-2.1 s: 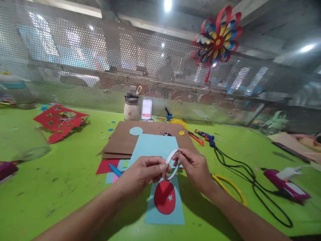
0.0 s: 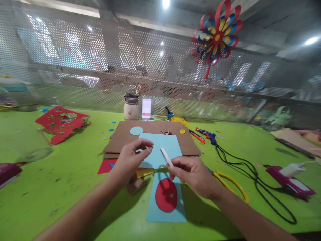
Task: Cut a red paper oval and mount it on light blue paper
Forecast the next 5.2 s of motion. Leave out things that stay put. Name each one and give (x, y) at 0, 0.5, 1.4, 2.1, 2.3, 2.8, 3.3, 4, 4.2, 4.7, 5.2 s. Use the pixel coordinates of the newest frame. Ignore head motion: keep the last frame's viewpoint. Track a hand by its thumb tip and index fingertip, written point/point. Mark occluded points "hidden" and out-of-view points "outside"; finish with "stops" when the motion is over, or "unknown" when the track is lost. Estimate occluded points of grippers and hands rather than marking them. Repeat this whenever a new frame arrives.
white double-sided tape roll: (167, 159) (166, 160) (171, 155) (169, 157) (171, 158) (171, 168) (170, 169) (178, 151) (178, 152) (176, 155) (172, 159)
left hand: (155, 151)/(155, 149) (158, 155)/(162, 155) unknown
right hand: (168, 169)/(169, 178) (176, 171)/(169, 171) (178, 169)/(169, 155) (179, 156)/(169, 152) (185, 153)/(178, 148) (184, 178)/(181, 185) (179, 181)/(181, 187) (178, 161)/(181, 164) (179, 163)/(181, 166) (178, 167)/(179, 171) (180, 170)/(178, 173)

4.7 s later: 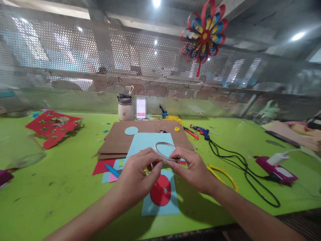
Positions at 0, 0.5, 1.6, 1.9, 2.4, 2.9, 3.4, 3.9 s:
white double-sided tape roll: (166, 152) (162, 156) (167, 172) (162, 162) (145, 159) (137, 182) (138, 190) (141, 189)
left hand: (162, 163)/(167, 167) (151, 156)/(150, 164) (164, 174)/(158, 191) (156, 166)/(153, 180) (146, 169)/(146, 179) (138, 188)/(139, 201) (145, 184)/(144, 193) (145, 184)/(145, 194)
right hand: (168, 163)/(170, 166) (170, 166)/(169, 169) (177, 152)/(171, 167) (175, 147)/(169, 155) (170, 155)/(169, 158) (168, 178)/(166, 175) (165, 194)/(168, 182) (167, 195)/(166, 182)

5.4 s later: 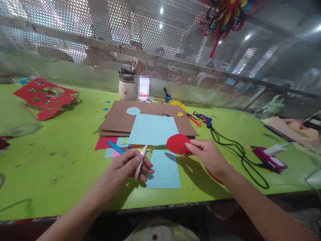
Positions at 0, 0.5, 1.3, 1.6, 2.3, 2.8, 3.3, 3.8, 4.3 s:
white double-sided tape roll: (141, 162) (142, 162) (141, 166) (151, 166) (156, 172) (153, 178) (156, 183) (157, 193) (156, 197)
red paper oval with star cutout: (179, 144) (177, 147) (161, 164) stops
left hand: (145, 154)/(148, 165) (147, 155)/(149, 167) (150, 163)/(146, 179) (157, 174)/(154, 191) (160, 186)/(155, 202) (159, 179)/(155, 187) (166, 182)/(162, 175) (169, 186)/(162, 182) (169, 185)/(160, 187)
right hand: (185, 145)/(179, 148) (184, 145)/(179, 150) (169, 177)/(167, 171) (169, 151)/(165, 154) (165, 156)/(168, 160) (172, 150)/(175, 157) (179, 153)/(182, 161) (179, 161)/(182, 170) (180, 158)/(183, 165)

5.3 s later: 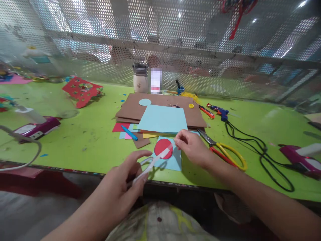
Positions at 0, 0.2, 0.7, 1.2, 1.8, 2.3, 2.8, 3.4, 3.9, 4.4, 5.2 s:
white double-sided tape roll: (142, 171) (143, 165) hidden hidden hidden hidden hidden hidden hidden hidden hidden
left hand: (147, 171)/(152, 156) (147, 163)/(153, 157) (146, 167)/(155, 169) (155, 172)/(164, 171) (154, 180)/(162, 179) (155, 176)/(160, 176) (155, 169)/(158, 174) (158, 172)/(158, 176) (157, 174)/(158, 176) stops
right hand: (175, 139)/(178, 144) (174, 140)/(175, 143) (172, 138)/(171, 141) (168, 136)/(168, 139) (163, 136)/(164, 139) (164, 136)/(164, 139) (163, 137)/(164, 140) (163, 137)/(164, 140) (163, 137)/(164, 140) (163, 137)/(162, 135) (164, 134)/(161, 133)

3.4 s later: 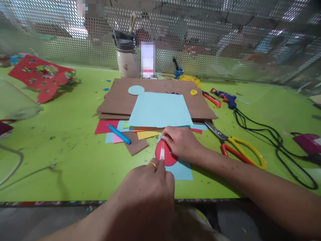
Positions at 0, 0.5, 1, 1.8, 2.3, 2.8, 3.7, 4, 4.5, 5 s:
left hand: (162, 187)/(162, 190) (161, 189)/(162, 191) (158, 190)/(162, 191) (160, 196)/(161, 192) (157, 192)/(161, 190) (158, 192)/(163, 192) (164, 178)/(162, 189) (164, 178)/(161, 189) (164, 180)/(162, 190) (158, 186)/(165, 189)
right hand: (163, 136)/(164, 139) (163, 135)/(164, 139) (163, 136)/(162, 133) (165, 131)/(160, 130) (164, 136)/(164, 134) (170, 142)/(165, 147) (173, 140)/(165, 142) (174, 139)/(165, 142) (174, 139)/(164, 140) (173, 150)/(166, 153)

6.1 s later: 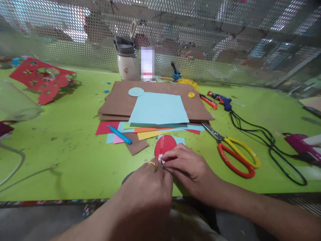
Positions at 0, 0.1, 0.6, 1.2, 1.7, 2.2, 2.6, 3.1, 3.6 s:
white double-sided tape roll: (131, 179) (131, 180) (132, 179) (147, 175) (162, 172) (158, 160) (145, 159) (152, 161) (156, 165)
red paper oval with star cutout: (166, 148) (166, 148) (166, 148) (171, 155) (166, 151) (172, 137) (180, 121) (182, 123) (177, 130)
left hand: (166, 183)/(168, 186) (166, 184)/(168, 183) (159, 195)/(166, 186) (159, 189)/(168, 179) (157, 183)/(167, 167) (145, 173)/(158, 162) (160, 142)/(159, 150) (170, 139)/(171, 153) (170, 140)/(170, 148)
right hand: (169, 168)/(160, 173) (170, 168)/(162, 173) (173, 167)/(166, 172) (175, 170)/(167, 166) (176, 146)/(168, 131) (177, 131)/(168, 117) (190, 118)/(175, 99) (187, 114)/(182, 101) (189, 124)/(186, 119)

